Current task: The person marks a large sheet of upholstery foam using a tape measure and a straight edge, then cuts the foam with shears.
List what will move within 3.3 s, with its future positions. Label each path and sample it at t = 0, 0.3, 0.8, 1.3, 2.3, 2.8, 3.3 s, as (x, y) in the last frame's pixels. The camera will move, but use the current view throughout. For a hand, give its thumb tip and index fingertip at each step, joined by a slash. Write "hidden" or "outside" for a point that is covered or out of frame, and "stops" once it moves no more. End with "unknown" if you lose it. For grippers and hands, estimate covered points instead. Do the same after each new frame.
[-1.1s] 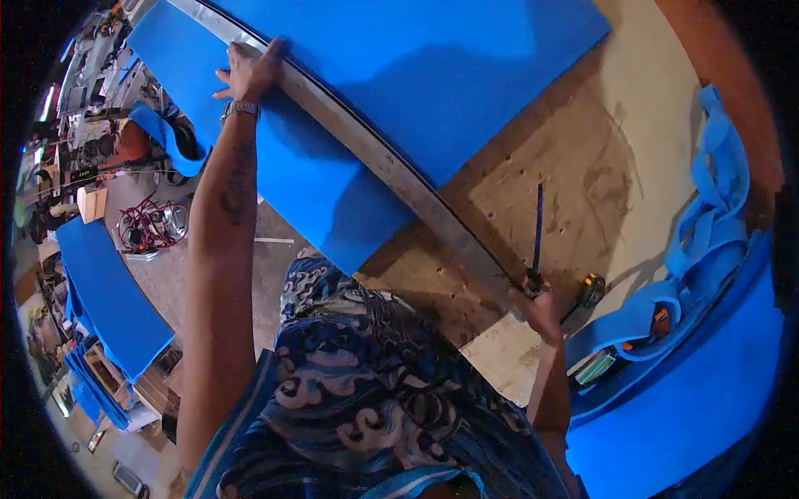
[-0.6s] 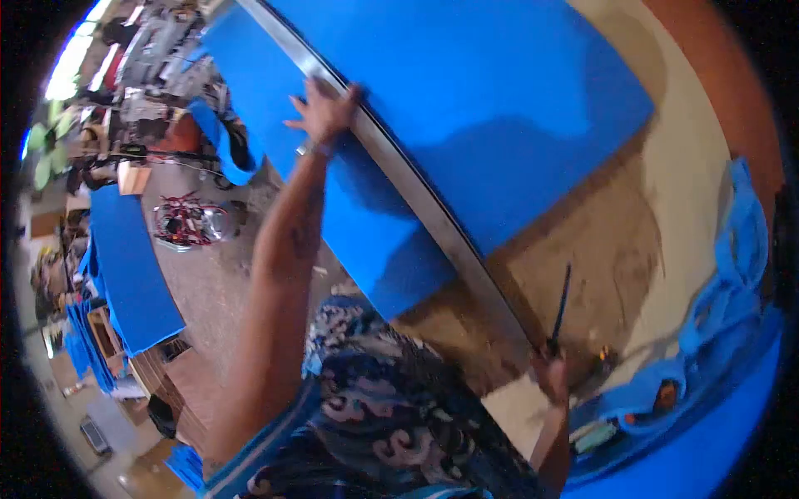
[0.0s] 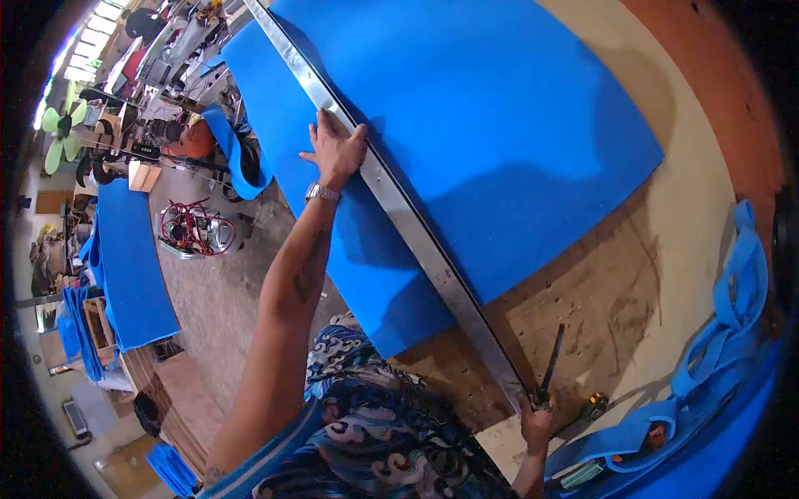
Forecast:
long metal straight edge: (397, 207) (399, 207) (398, 206) (417, 238) (402, 219) (396, 184) (314, 80)
long-bladed knife: (549, 373) (550, 372) (552, 373) (552, 373) (604, 372) (546, 262) (295, 19)
left hand: (364, 128)/(318, 112) (365, 130)/(322, 112) (364, 129)/(322, 112) (352, 131)/(347, 115) (345, 135)/(330, 111) (373, 176)/(353, 123) (353, 173)/(355, 134)
right hand: (520, 398)/(535, 392) (521, 401)/(546, 390) (521, 402)/(544, 389) (522, 406)/(540, 386) (561, 394)/(574, 385) (534, 334)/(541, 304) (301, 35)/(314, 24)

